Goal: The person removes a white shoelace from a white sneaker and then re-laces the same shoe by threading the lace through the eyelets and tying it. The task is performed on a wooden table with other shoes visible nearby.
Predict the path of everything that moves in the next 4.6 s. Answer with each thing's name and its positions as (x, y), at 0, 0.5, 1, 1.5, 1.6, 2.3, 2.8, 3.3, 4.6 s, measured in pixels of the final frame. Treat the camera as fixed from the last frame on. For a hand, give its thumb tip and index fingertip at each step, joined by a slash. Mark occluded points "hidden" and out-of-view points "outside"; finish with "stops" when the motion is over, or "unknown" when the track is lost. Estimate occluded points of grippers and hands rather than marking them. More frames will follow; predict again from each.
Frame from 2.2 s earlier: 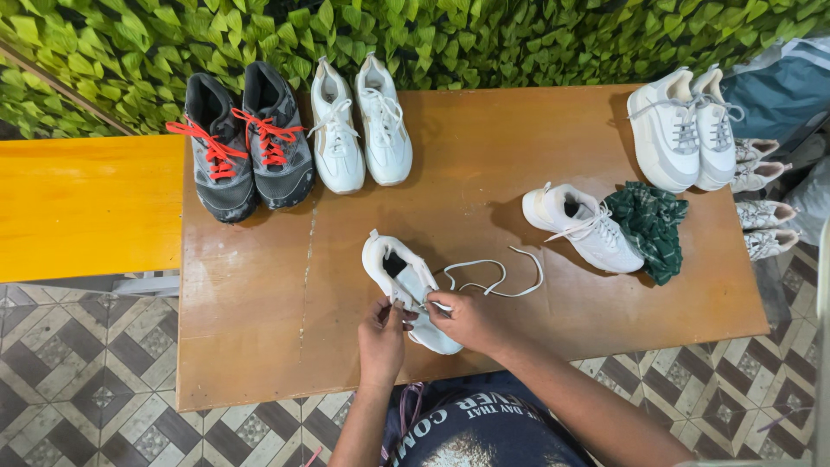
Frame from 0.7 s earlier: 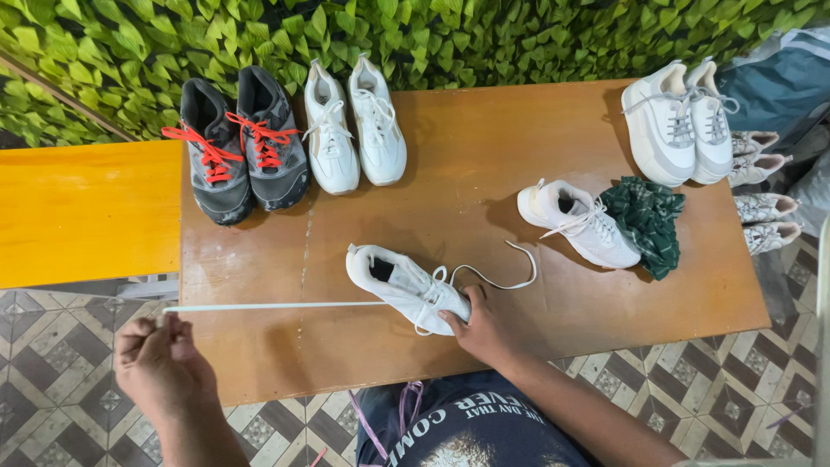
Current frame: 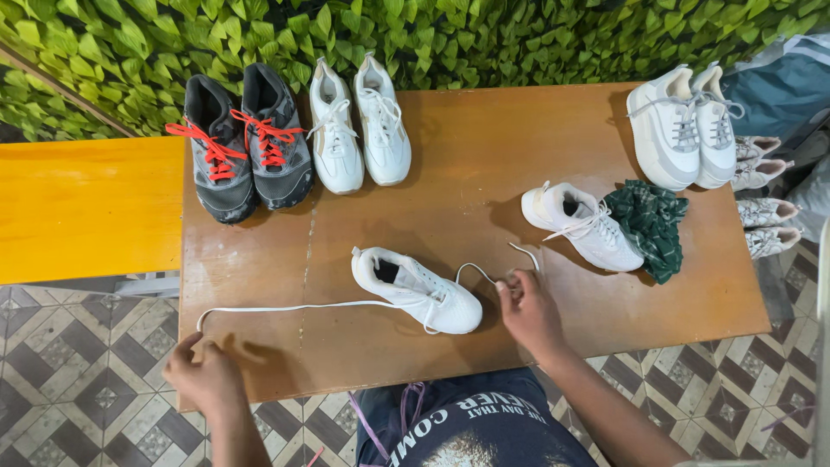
white sneaker: (419, 292) (421, 288) (413, 286) (409, 273) (413, 285) (432, 295) (406, 268) (434, 271) (432, 277)
white shoelace: (418, 301) (436, 293) (426, 278) (421, 266) (427, 278) (436, 289) (417, 261) (442, 265) (437, 265)
left hand: (202, 347)/(189, 335) (409, 296)/(403, 272) (402, 294)/(395, 291) (397, 288)/(392, 280) (404, 291)/(399, 288) (405, 305)/(401, 297) (402, 297)/(397, 287) (418, 274)/(420, 246) (420, 264)/(424, 255)
right hand: (499, 284)/(511, 275) (520, 256)/(529, 245) (584, 265)/(576, 260) (560, 329)/(551, 334) (568, 331)/(558, 337) (602, 251)/(595, 241) (572, 272)/(562, 265) (459, 268)/(454, 268) (437, 272)/(442, 273)

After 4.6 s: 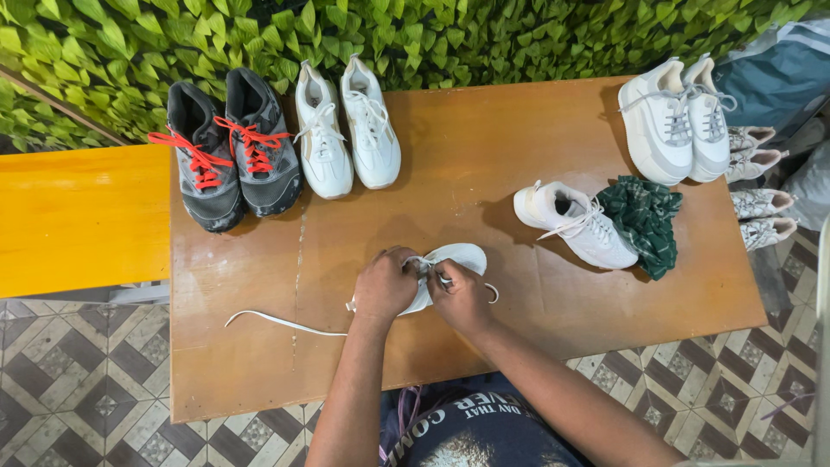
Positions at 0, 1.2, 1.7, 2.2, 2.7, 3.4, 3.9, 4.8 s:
white sneaker: (425, 278) (423, 289) (424, 312) (428, 311) (418, 306) (405, 299) (399, 300) (395, 303)
white shoelace: (428, 266) (430, 275) (446, 286) (453, 287) (435, 289) (425, 297) (420, 290) (403, 309)
left hand: (411, 266)/(415, 257) (410, 275)/(420, 267) (413, 299)/(425, 292) (418, 296)/(431, 290) (409, 323)/(403, 309) (390, 313)/(397, 298) (402, 314)/(401, 298) (390, 324)/(395, 313)
right hand: (428, 273)/(433, 274) (432, 265)/(439, 261) (617, 118)/(609, 120) (719, 109)/(712, 113) (470, 256)/(465, 249) (439, 301)/(441, 295) (430, 302)/(434, 294) (416, 311)/(408, 303)

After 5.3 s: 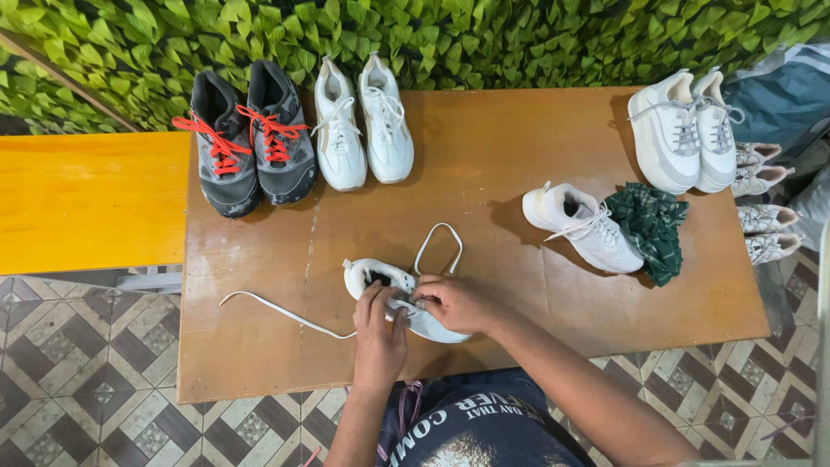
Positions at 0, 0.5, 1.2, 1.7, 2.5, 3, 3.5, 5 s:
white sneaker: (407, 300) (407, 293) (419, 281) (430, 279) (451, 268) (451, 268) (451, 268) (458, 267)
white shoelace: (415, 304) (423, 306) (395, 306) (395, 302) (411, 290) (427, 309) (456, 306) (451, 295)
left hand: (402, 313)/(392, 295) (412, 323)/(411, 323) (190, 382)/(220, 383) (123, 396)/(143, 387) (420, 326)/(415, 303) (421, 331)/(416, 309) (467, 322)/(474, 316) (443, 254)/(449, 230)
right hand: (427, 303)/(417, 301) (429, 323)/(430, 291) (447, 298)/(470, 260) (461, 290)/(480, 257) (443, 314)/(432, 288) (435, 330)/(432, 319) (482, 332)/(471, 319) (540, 274)/(530, 284)

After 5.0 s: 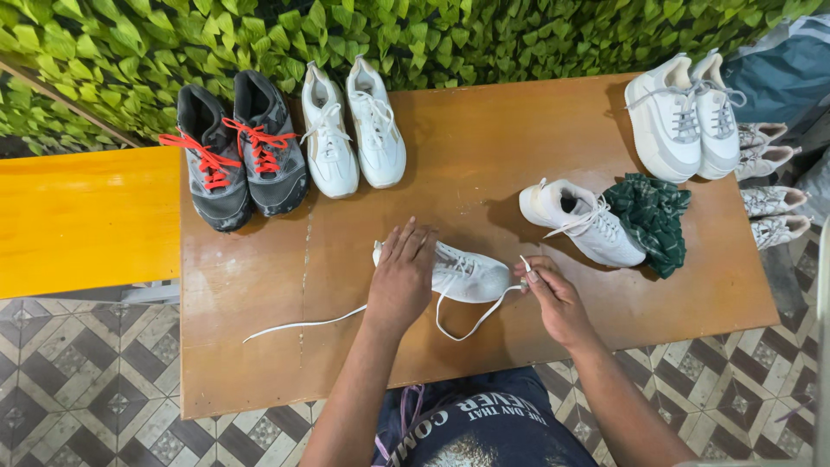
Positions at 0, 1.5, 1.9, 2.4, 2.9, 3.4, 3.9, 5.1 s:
white sneaker: (446, 271) (444, 274) (447, 273) (444, 275) (449, 275) (451, 275) (449, 276) (421, 284)
white shoelace: (442, 298) (445, 273) (448, 268) (448, 266) (429, 256) (418, 263) stops
left hand: (428, 259)/(434, 235) (430, 265)/(437, 258) (435, 263)/(436, 265) (436, 254)/(435, 255) (317, 208)/(321, 208) (167, 271)/(170, 274) (414, 310)/(406, 289) (409, 310)/(405, 288)
right hand: (531, 274)/(522, 284) (450, 273)/(452, 274) (446, 276)/(447, 275) (440, 279)/(456, 272) (437, 324)/(450, 309) (448, 328)/(457, 309) (461, 306)/(461, 302) (526, 289)/(530, 270)

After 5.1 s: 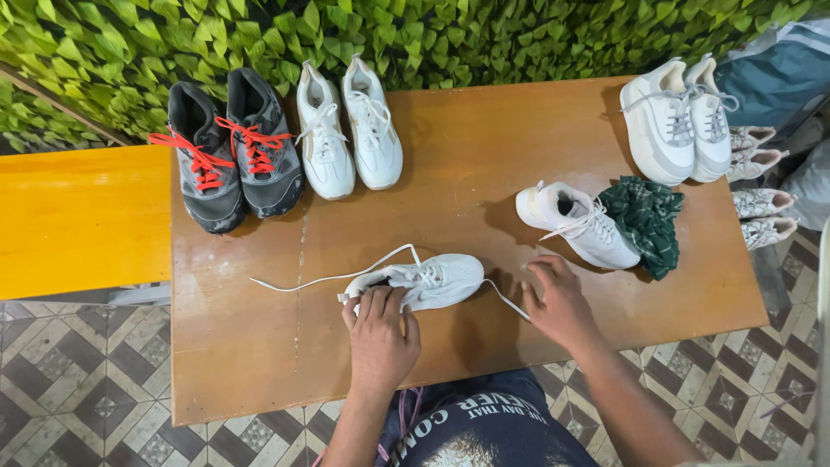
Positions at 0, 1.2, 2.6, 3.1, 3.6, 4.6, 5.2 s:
white sneaker: (418, 284) (416, 299) (406, 298) (405, 299) (406, 299) (407, 299) (416, 290)
white shoelace: (418, 266) (438, 274) (420, 284) (418, 286) (420, 287) (414, 290) (426, 291)
left hand: (406, 310)/(402, 288) (399, 324)/(404, 317) (405, 319)/(409, 305) (407, 316)/(407, 302) stops
right hand: (522, 287)/(526, 268) (515, 169)/(504, 169) (423, 296)/(422, 291) (417, 295)/(413, 283) (417, 302)/(412, 292) (418, 303)/(409, 293) (428, 317)/(433, 310)

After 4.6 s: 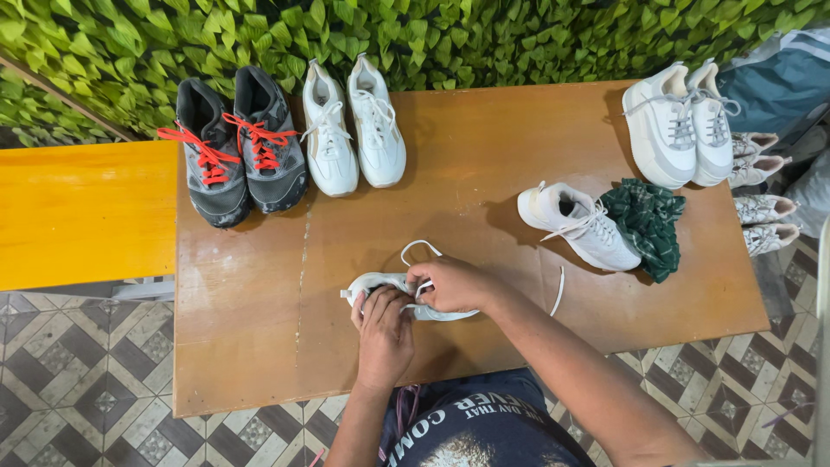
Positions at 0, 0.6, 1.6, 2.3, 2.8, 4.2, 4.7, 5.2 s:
white sneaker: (412, 296) (422, 287) (426, 274) (428, 258) (416, 258) (415, 264) stops
white shoelace: (420, 285) (432, 287) (445, 295) (447, 284) (443, 273) (430, 274) (428, 268) (424, 261)
left hand: (409, 313)/(410, 298) (411, 307)/(412, 295) (419, 290)/(420, 275) (418, 281)/(412, 254) (412, 259)/(406, 260) (403, 265)/(401, 260) (406, 265)/(404, 264) (405, 258)/(410, 250)
right hand: (424, 300)/(415, 290) (433, 314)/(438, 308) (537, 402)/(540, 396) (540, 320)/(551, 314) (550, 276)/(557, 271) (420, 265)/(432, 255) (417, 264)/(429, 253) (418, 265)/(421, 257)

